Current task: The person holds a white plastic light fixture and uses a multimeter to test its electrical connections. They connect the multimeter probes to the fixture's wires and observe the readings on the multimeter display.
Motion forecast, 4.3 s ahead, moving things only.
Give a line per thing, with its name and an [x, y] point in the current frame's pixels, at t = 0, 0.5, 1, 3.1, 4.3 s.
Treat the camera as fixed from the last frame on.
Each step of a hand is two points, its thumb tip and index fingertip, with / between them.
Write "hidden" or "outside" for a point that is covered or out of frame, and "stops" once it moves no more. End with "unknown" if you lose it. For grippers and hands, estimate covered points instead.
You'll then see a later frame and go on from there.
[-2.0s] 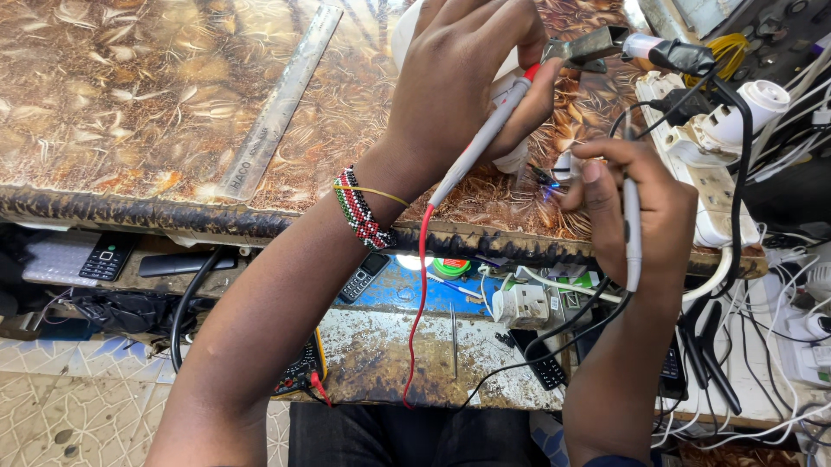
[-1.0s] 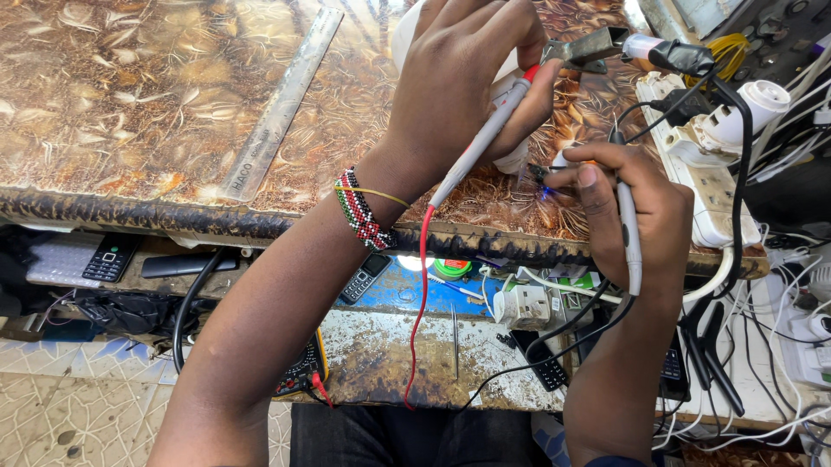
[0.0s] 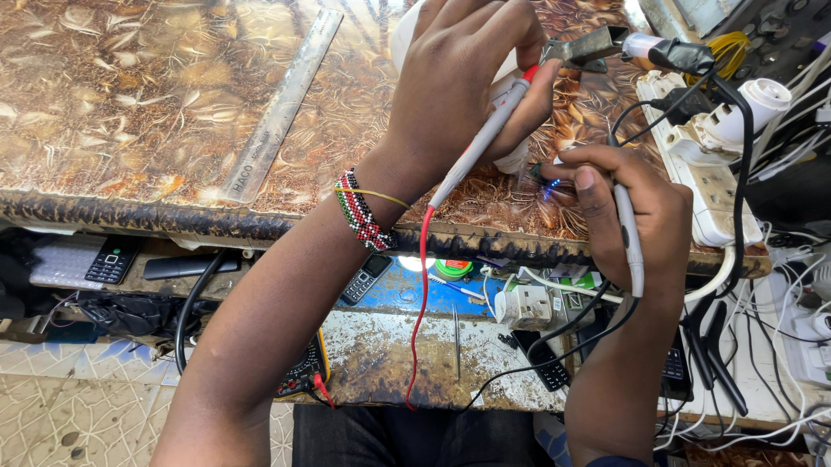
grey multimeter probe with red lead: [482, 137] [481, 138] [482, 139] hidden [407, 234]
right hand: [582, 167]/[562, 159] [578, 164]/[561, 155] [570, 166]/[553, 159] [598, 171]/[573, 175] [577, 171]/[558, 169]

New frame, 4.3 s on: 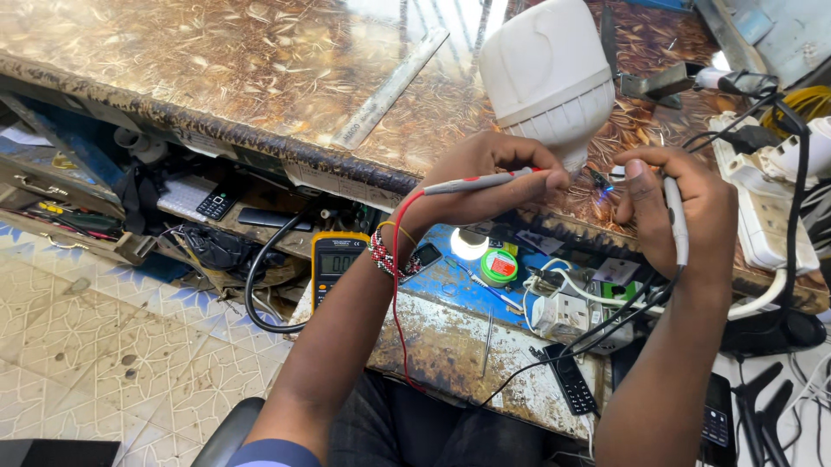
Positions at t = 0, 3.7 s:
grey multimeter probe with red lead: [478, 182] outside
left hand: [559, 178]/[559, 191] outside

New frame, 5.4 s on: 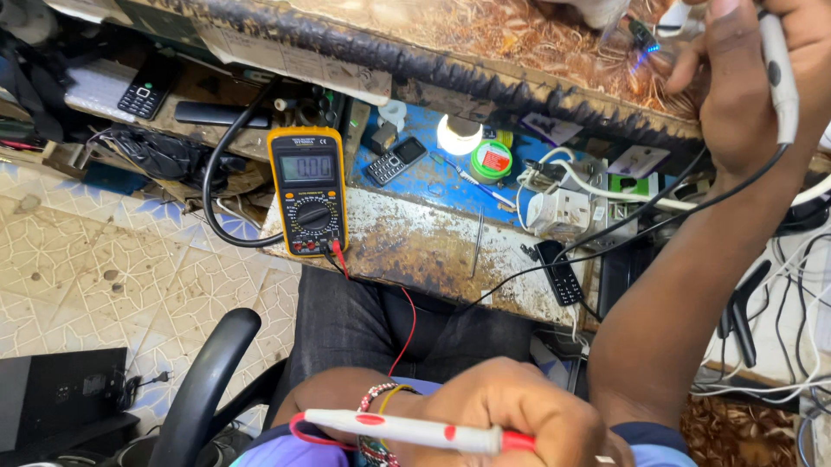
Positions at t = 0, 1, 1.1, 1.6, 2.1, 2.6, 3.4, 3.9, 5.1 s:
grey multimeter probe with red lead: [415, 431] [378, 370] [367, 379] [352, 375] [335, 353] [304, 354] stops
grey multimeter probe with black lead: [776, 65] [756, 66] [772, 74] [760, 72] [773, 66] [764, 67] stops
left hand: [519, 466]/outside [416, 364]/[404, 373] [397, 376]/[389, 380] [350, 364]/[374, 357] [375, 345]/[372, 353] [357, 337]/[364, 358] [357, 334]/[361, 357] [357, 327]/[376, 334] [353, 322]/[372, 333]
right hand: [721, 4]/outside outside/[673, 0] outside/[687, 5] outside/[665, 14] outside outside outside outside outside

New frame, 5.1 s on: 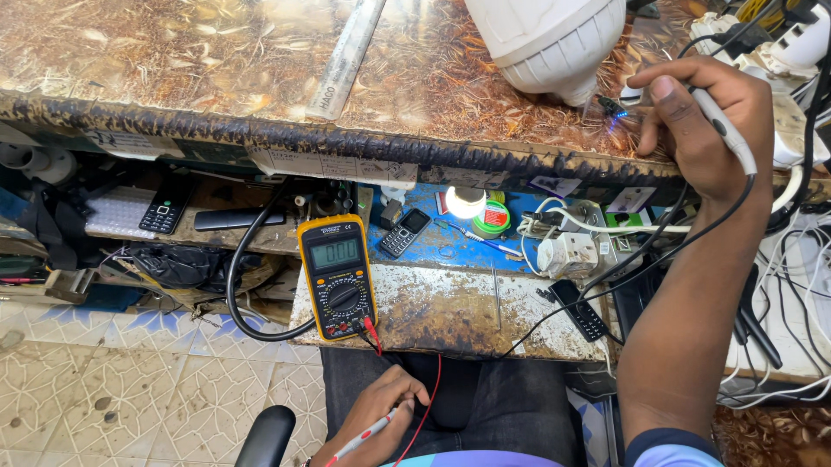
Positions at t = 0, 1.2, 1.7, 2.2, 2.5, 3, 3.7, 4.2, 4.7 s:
grey multimeter probe with red lead: [367, 433] [372, 433] [374, 432] [368, 433] [366, 426] [360, 415] [359, 417] stops
grey multimeter probe with black lead: [718, 123] [747, 131] [748, 128] [749, 129] [749, 128] [751, 128] [748, 130] [727, 136] [658, 138]
right hand: [653, 78]/[630, 82] [670, 74]/[631, 105] [676, 66]/[633, 94] [678, 67]/[635, 95] [676, 68]/[636, 94] [680, 65]/[637, 96] [680, 65]/[637, 95] [660, 84]/[650, 74] [626, 102]/[620, 93]

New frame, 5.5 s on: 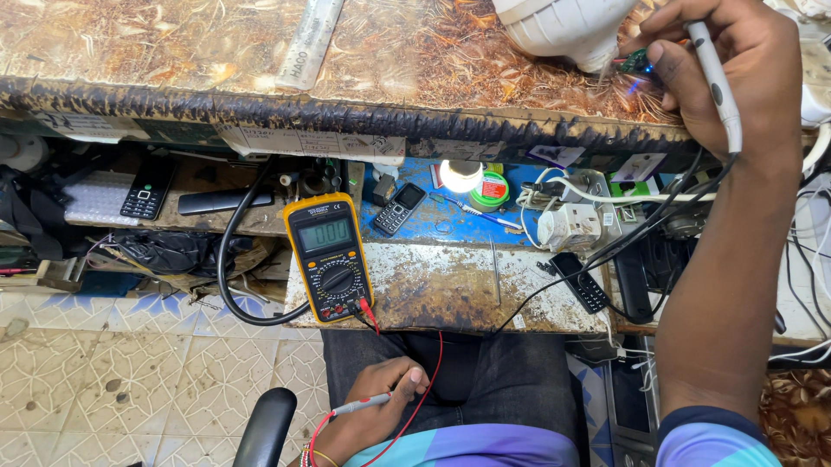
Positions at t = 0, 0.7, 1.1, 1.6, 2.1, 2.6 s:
grey multimeter probe with black lead: [713, 78] [707, 90] [769, 88] [761, 85] [741, 92] [744, 92]
right hand: [655, 33]/[652, 31] [650, 32]/[662, 23] [725, 2]/[696, 14] [713, 7]/[684, 11] [683, 16]/[662, 17] [689, 15]/[664, 18]

